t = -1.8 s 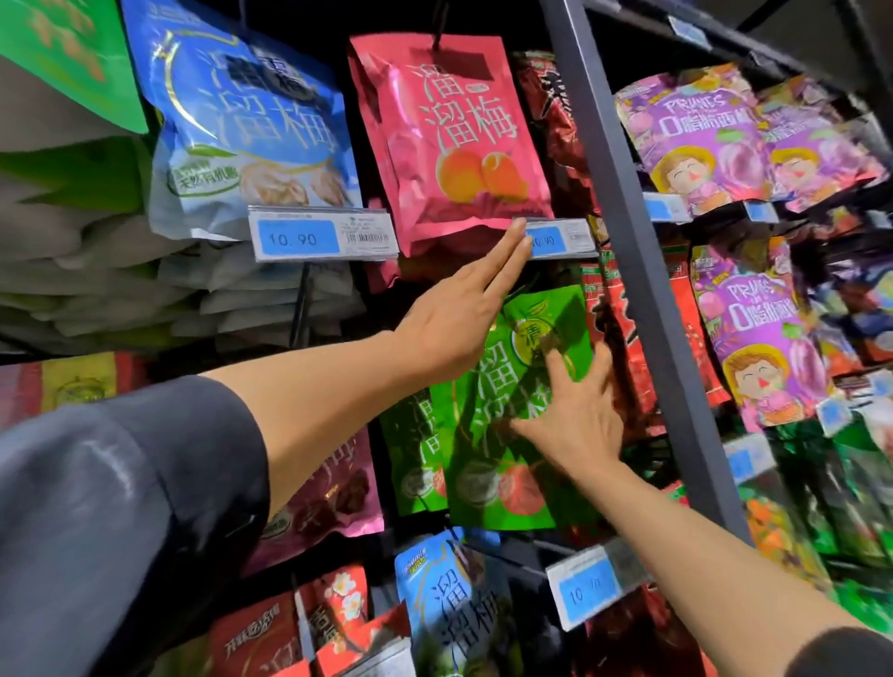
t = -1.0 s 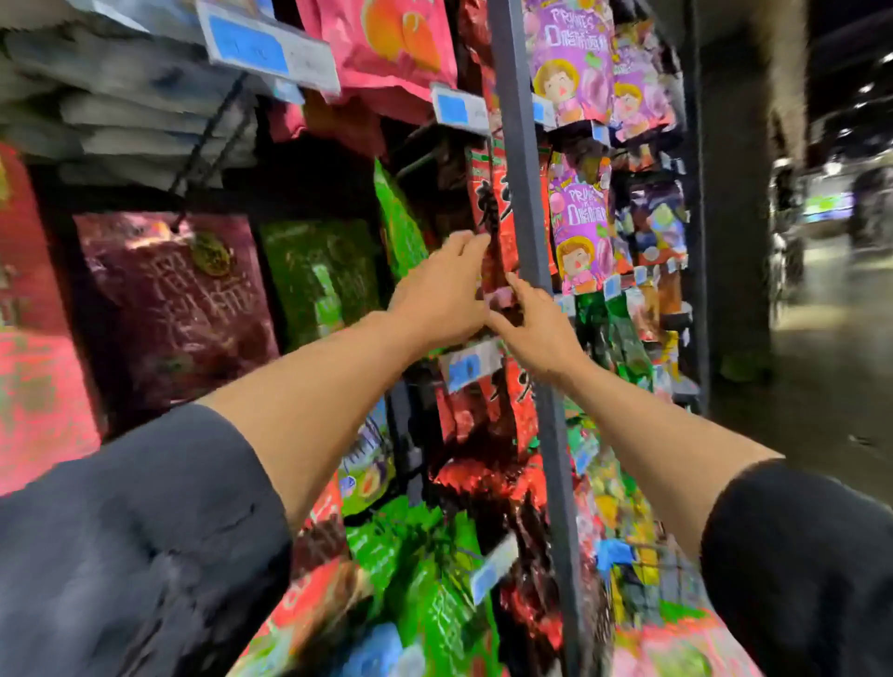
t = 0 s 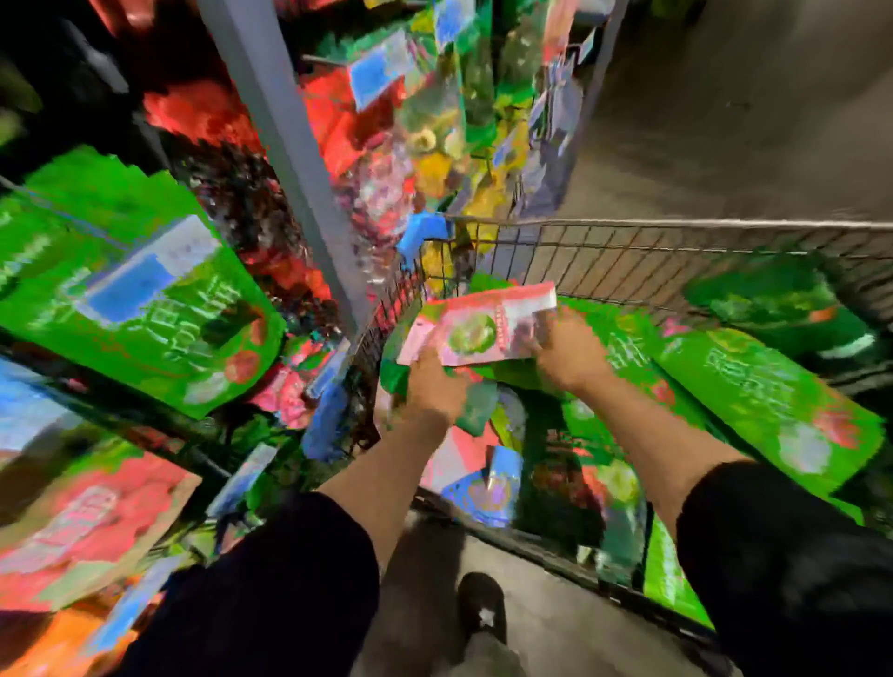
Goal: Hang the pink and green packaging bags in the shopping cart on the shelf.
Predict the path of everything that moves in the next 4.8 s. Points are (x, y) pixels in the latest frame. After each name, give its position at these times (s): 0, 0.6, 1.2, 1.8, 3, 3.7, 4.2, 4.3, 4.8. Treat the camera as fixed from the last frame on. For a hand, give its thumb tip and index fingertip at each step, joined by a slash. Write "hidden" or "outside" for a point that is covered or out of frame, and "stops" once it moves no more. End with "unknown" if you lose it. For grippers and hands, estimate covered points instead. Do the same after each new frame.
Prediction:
pink and white plum snack bag: (479, 327) (475, 354) (478, 399) (469, 404) outside hidden hidden hidden hidden
bright green plum snack bag: (519, 296) (519, 296) (527, 335) (548, 362) (237, 130) hidden hidden hidden hidden
left hand: (469, 379)/(442, 363) (450, 361)/(439, 373) (434, 377)/(420, 369) (432, 374)/(431, 355) outside unknown
right hand: (529, 334)/(540, 325) (503, 379)/(505, 342) (547, 299)/(553, 292) (479, 306)/(502, 298) unknown

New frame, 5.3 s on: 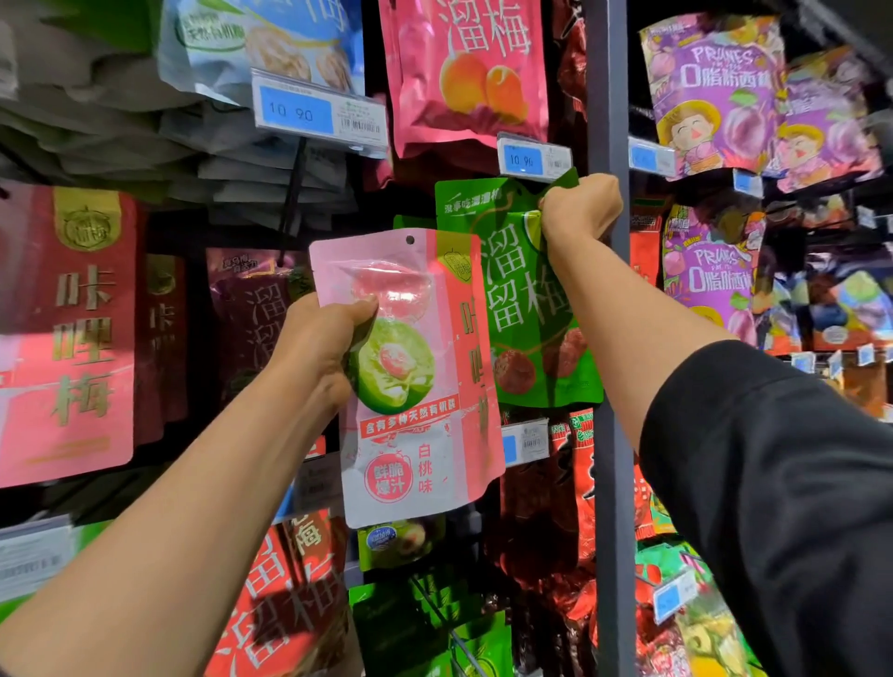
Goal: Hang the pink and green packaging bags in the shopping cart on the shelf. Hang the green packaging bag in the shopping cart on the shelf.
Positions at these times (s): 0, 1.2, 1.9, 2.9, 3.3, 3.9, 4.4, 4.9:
pink and white plum snack bag: (409, 374) (374, 399) outside outside outside outside (9, 367) (9, 367)
bright green plum snack bag: (519, 290) (476, 304) (444, 314) stops
left hand: (378, 302)/(380, 290) (333, 333)/(340, 323) outside outside outside outside (442, 566)/(433, 488) outside
right hand: (562, 197)/(557, 196) (480, 264)/(515, 254) (38, 206)/(46, 184) outside (26, 200)/(18, 200) (73, 284)/(129, 286) (472, 500)/(508, 497) outside

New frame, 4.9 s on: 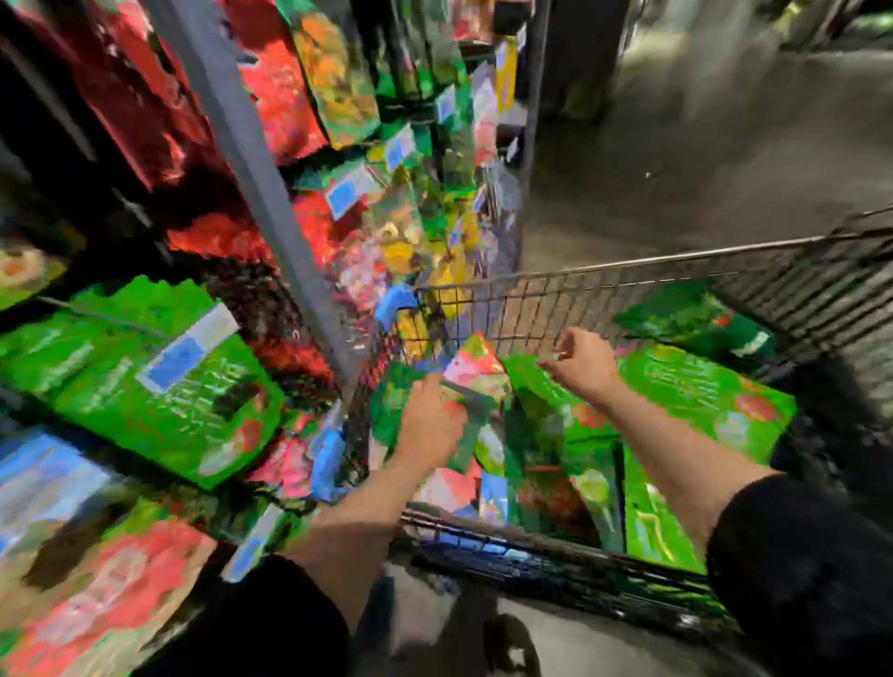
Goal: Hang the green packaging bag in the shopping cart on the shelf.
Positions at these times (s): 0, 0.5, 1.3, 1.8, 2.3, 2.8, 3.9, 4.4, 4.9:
bright green plum snack bag: (562, 405) (558, 387) (527, 408) (459, 435) (461, 396) (352, 358) hidden hidden hidden
dark green plum snack bag: (565, 496) (565, 496) (565, 496) (549, 462) (564, 416) (487, 296) hidden hidden hidden
left hand: (457, 412)/(444, 389) (540, 414)/(518, 413) (517, 407)/(502, 395) (445, 428)/(433, 416) (436, 390)/(424, 385) (310, 351)/(286, 349) unknown
right hand: (534, 362)/(555, 358) (551, 417)/(570, 379) (626, 450)/(638, 426) (553, 408)/(578, 389) (560, 362)/(565, 369) (469, 213)/(519, 228) unknown

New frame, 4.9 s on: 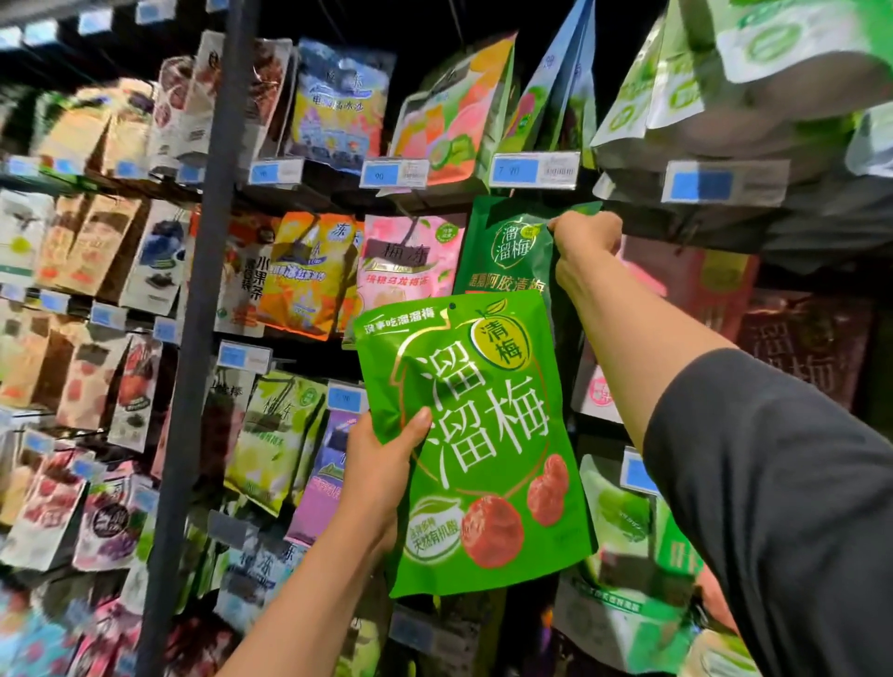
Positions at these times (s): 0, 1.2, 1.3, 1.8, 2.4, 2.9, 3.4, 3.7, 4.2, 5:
bright green plum snack bag: (474, 440) (472, 460) (471, 463) (515, 514) outside outside outside outside outside outside
dark green plum snack bag: (519, 265) (512, 285) (508, 286) (524, 302) (524, 302) (524, 302) hidden hidden hidden hidden
left hand: (428, 413)/(427, 401) (431, 428)/(429, 413) (430, 431)/(428, 416) (462, 489)/(459, 473) outside outside outside outside outside outside
right hand: (553, 225)/(570, 223) (563, 237)/(575, 234) (563, 247)/(574, 241) (570, 321)/(586, 337) outside outside outside outside outside outside

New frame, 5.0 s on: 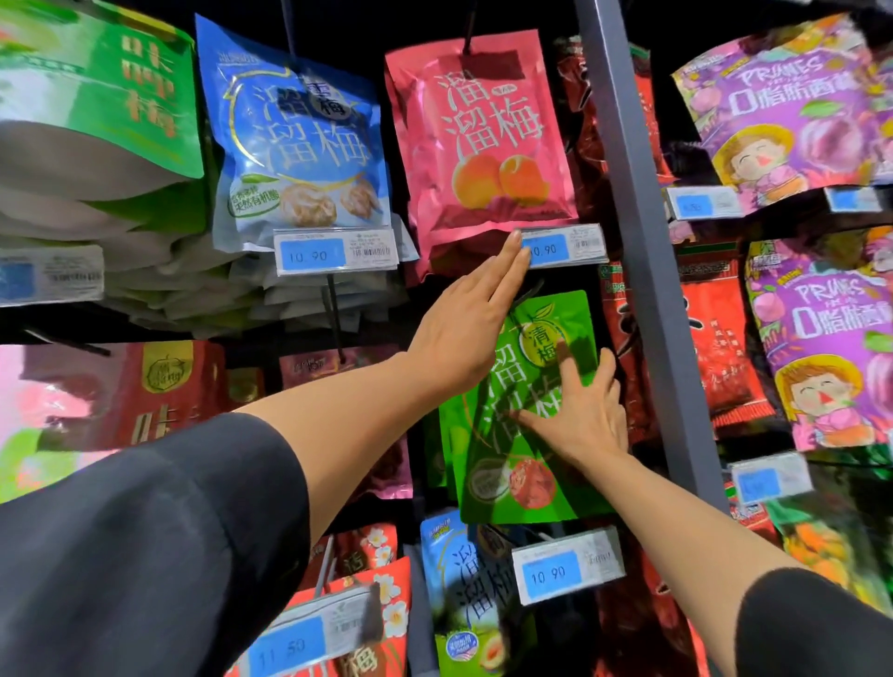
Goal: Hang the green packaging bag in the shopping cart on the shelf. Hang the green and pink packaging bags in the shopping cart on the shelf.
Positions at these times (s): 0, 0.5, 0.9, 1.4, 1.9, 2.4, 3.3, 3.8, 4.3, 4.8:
pink and white plum snack bag: hidden hidden outside outside outside outside outside outside outside (14, 528)
left hand: (465, 329)/(522, 249) (646, 588)/(644, 488) outside outside outside outside outside outside unknown
right hand: (515, 408)/(563, 344) (651, 572)/(673, 480) outside outside outside outside outside outside outside (6, 418)/(33, 421)

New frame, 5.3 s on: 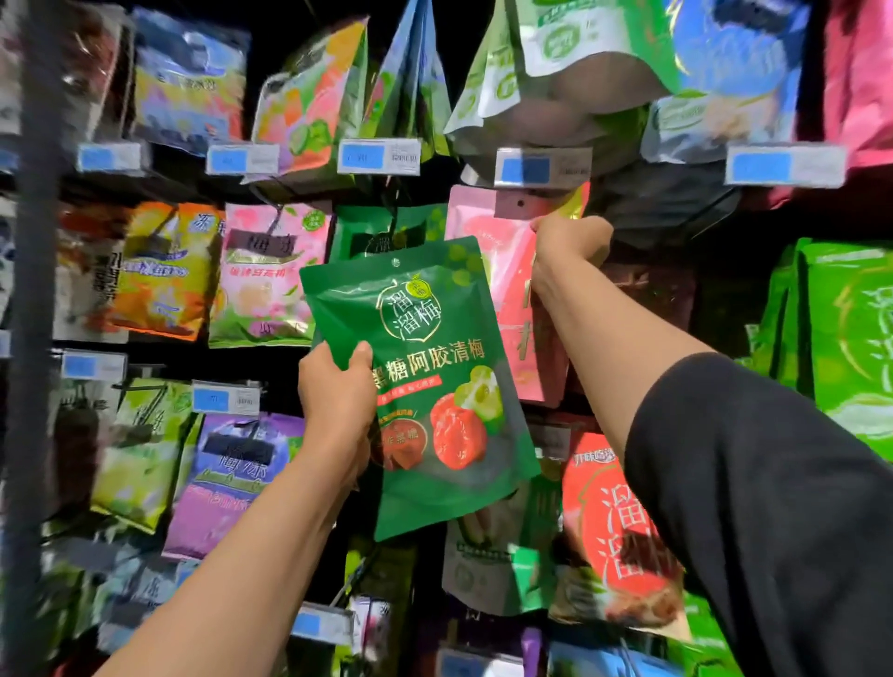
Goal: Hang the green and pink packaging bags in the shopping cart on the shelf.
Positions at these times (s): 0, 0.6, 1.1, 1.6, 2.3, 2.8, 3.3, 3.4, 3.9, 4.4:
dark green plum snack bag: (426, 384) (425, 394) (415, 410) (405, 398) (368, 292) (370, 296) (364, 296) (366, 296) (365, 292) hidden
pink and white plum snack bag: (511, 290) (515, 292) (521, 309) (528, 310) (528, 310) (528, 310) (528, 310) (528, 310) (528, 310) hidden
left hand: (360, 339)/(362, 355) (362, 351)/(370, 359) (350, 371)/(360, 364) (336, 354)/(347, 352) (351, 221)/(335, 166) (350, 225)/(354, 162) (368, 280)/(351, 166) (366, 277)/(350, 167) (409, 346)/(399, 290) outside
right hand: (549, 223)/(562, 225) (544, 215)/(562, 224) (545, 265)/(586, 255) (411, 286)/(415, 284) (398, 206)/(423, 205) (418, 214)/(426, 216) (383, 281)/(446, 211) (390, 283)/(444, 217) (415, 337)/(463, 291) outside

